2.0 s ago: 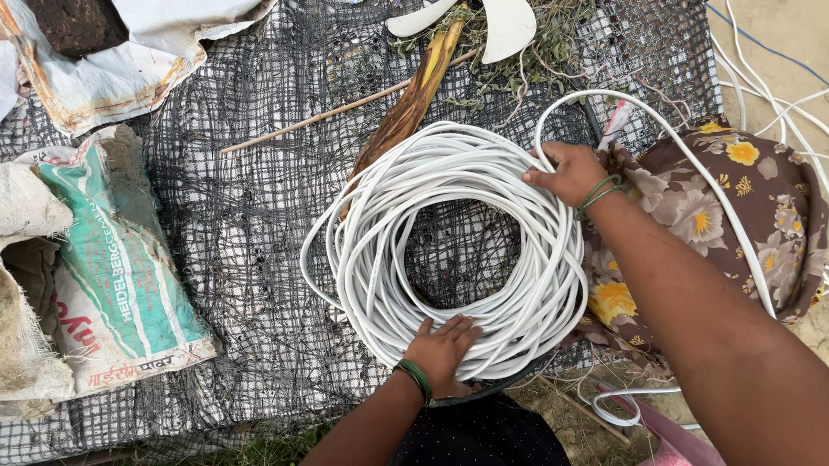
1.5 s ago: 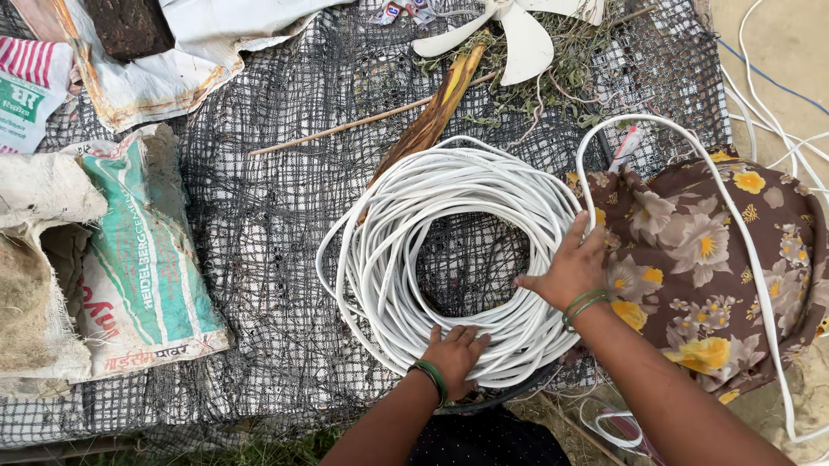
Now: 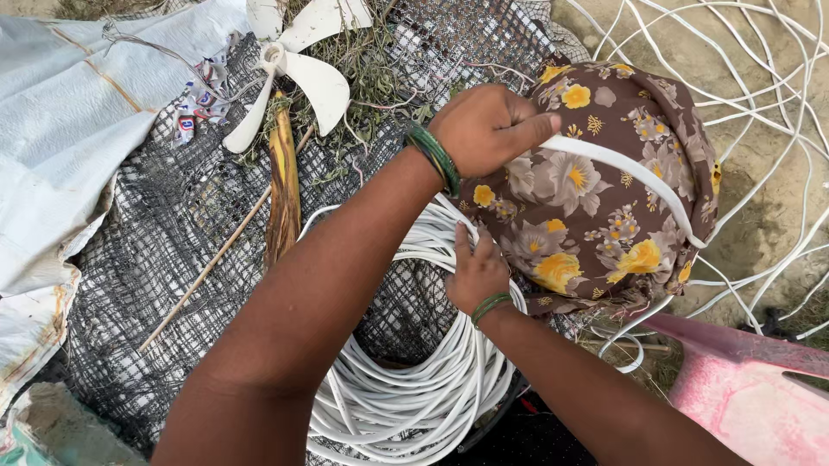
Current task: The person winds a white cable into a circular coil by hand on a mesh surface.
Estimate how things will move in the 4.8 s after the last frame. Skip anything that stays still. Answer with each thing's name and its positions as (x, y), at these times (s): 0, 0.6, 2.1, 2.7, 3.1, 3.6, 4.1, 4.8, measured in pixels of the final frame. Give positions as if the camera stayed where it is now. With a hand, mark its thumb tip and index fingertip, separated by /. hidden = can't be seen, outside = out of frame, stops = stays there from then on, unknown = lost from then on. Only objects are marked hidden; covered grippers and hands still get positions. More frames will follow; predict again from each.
white cable coil: (404, 324) (390, 320) (392, 307) (378, 327) (388, 320) (390, 317) (392, 316) (382, 315)
left hand: (549, 128)/(514, 150) (670, 312)/(632, 282) (290, 326)/(276, 311) (294, 325)/(283, 313) (297, 325)/(288, 312) (308, 344)/(303, 315) (398, 439)/(392, 456) (502, 159)/(499, 159)
right hand: (455, 275)/(464, 227) (457, 268)/(463, 220) (565, 295)/(543, 287) (598, 394)/(610, 393) (452, 332)/(491, 299) (475, 288)/(500, 242) (473, 288)/(504, 240) (455, 285)/(494, 245)

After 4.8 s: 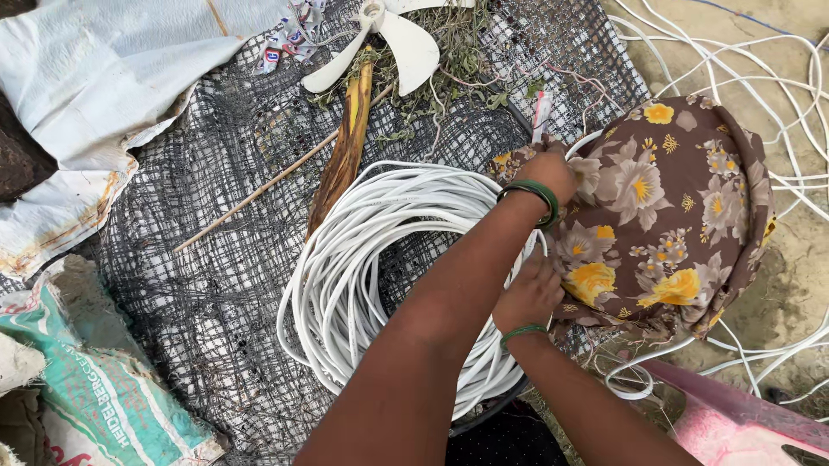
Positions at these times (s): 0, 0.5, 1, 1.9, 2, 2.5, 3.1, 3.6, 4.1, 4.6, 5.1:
white cable coil: (414, 287) (409, 286) (446, 299) (435, 303) (433, 298) (434, 290) (437, 279) (437, 280) (421, 293) (428, 288) (425, 298)
left hand: (569, 167)/(563, 168) (616, 61)/(607, 90) unknown
right hand: (492, 276)/(541, 247) (507, 280)/(540, 248) (512, 289)/(544, 251) (512, 281)/(547, 241) (513, 282)/(549, 240) (518, 326)/(564, 280) (647, 333)/(651, 357) (779, 352)/(767, 358) (583, 257)/(619, 215) (475, 236)/(470, 184) (475, 232)/(472, 190)

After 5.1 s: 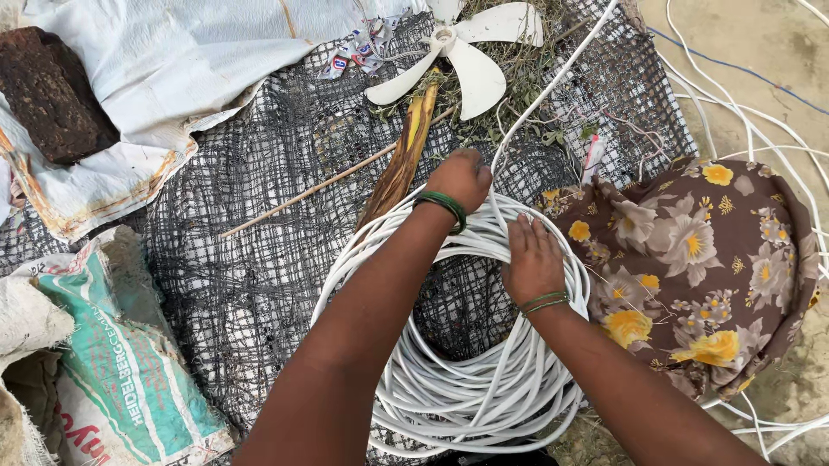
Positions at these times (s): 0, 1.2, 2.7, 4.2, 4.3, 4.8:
white cable coil: (453, 321) (458, 290) (453, 324) (449, 328) (446, 327) (439, 321)
left hand: (486, 172)/(478, 163) (600, 56)/(582, 69) (406, 414)/(393, 393) (396, 377)/(390, 352) (446, 269)/(441, 253) (533, 77)/(525, 102)
right hand: (509, 264)/(515, 223) (508, 273)/(516, 235) (502, 272)/(510, 224) (512, 277)/(526, 239) (510, 277)/(524, 236) (508, 278)/(523, 245)

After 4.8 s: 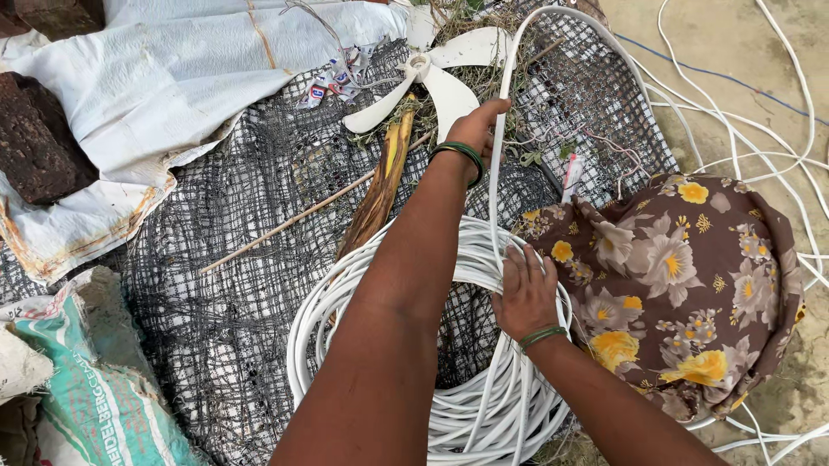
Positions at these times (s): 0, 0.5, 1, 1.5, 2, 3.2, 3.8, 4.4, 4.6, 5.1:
white cable coil: (430, 339) (436, 347) (435, 351) (437, 338) (439, 350) (453, 336) (439, 332) (432, 328) (431, 332) (431, 325)
left hand: (507, 98)/(502, 121) outside outside (389, 439)/(360, 430) (365, 435)/(321, 417) (356, 271)/(333, 261) outside/(460, 393) (456, 456)/(459, 392) (453, 454)/(455, 396) (455, 451)/(457, 389)
right hand: (497, 293)/(509, 260) (499, 288)/(506, 258) (495, 288)/(504, 251) (665, 291)/(622, 281) (647, 297)/(646, 300) (533, 324)/(570, 336) (525, 332)/(565, 336) (492, 267)/(511, 267) (486, 264)/(496, 248) (521, 227)/(493, 247)

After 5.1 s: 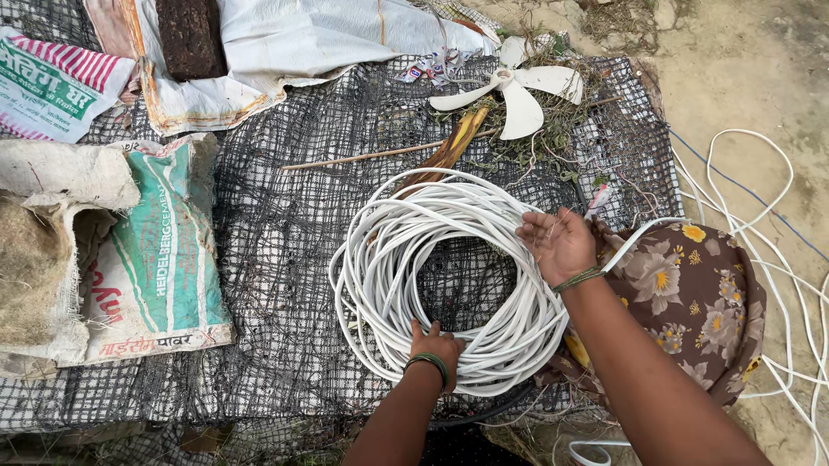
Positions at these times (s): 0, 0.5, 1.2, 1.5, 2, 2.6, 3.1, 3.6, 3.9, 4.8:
thin dry straw strand: (554, 236) (736, 264) hidden hidden hidden hidden hidden hidden hidden hidden
left hand: (442, 391)/(457, 346) (439, 388)/(455, 345) (435, 386)/(452, 343) (437, 385)/(455, 344) (446, 383)/(453, 353) (461, 387)/(457, 354) (458, 394)/(459, 356) (396, 380)/(432, 322) (388, 374)/(410, 339) (632, 247)/(621, 250)
right hand: (558, 214)/(530, 224) (808, 209)/(805, 261) (582, 460)/(594, 429) outside/(576, 462) (509, 270)/(545, 223) (522, 274)/(562, 234) (504, 316)/(583, 300) (532, 322)/(572, 300) (533, 317)/(589, 295) (531, 307)/(575, 314)

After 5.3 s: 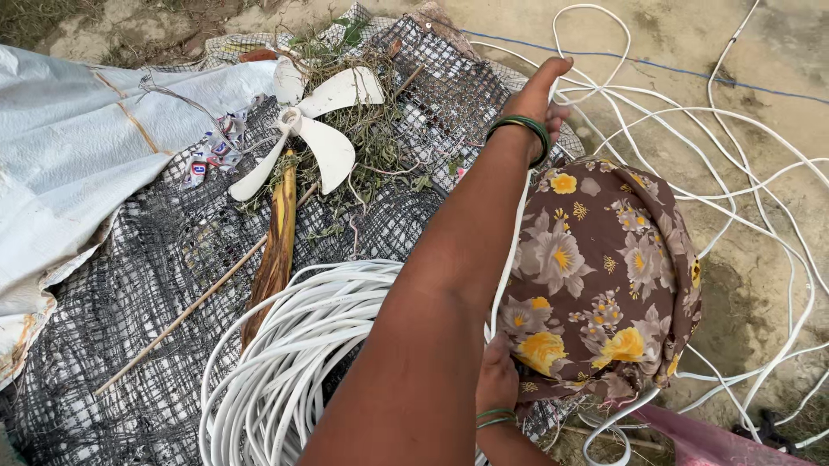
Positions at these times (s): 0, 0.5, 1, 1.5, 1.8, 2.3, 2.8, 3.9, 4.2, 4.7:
white cable coil: (343, 382) (383, 392) (367, 418) (374, 421) (375, 419) (368, 411) (363, 409) (363, 406) (366, 400) (372, 400)
left hand: (564, 67)/(555, 98) outside/(364, 3) (159, 332)/(177, 350) outside outside/(248, 436) outside/(273, 418) outside/(326, 431) outside outside/(427, 451) outside/(435, 454)
right hand: (469, 350)/(502, 331) (470, 365)/(505, 325) (466, 368)/(502, 319) (466, 367)/(500, 318) (461, 367)/(495, 315) (439, 380)/(443, 340) (430, 421)/(447, 371) (479, 465)/(504, 434) (493, 429)/(525, 399) (458, 235)/(483, 250)

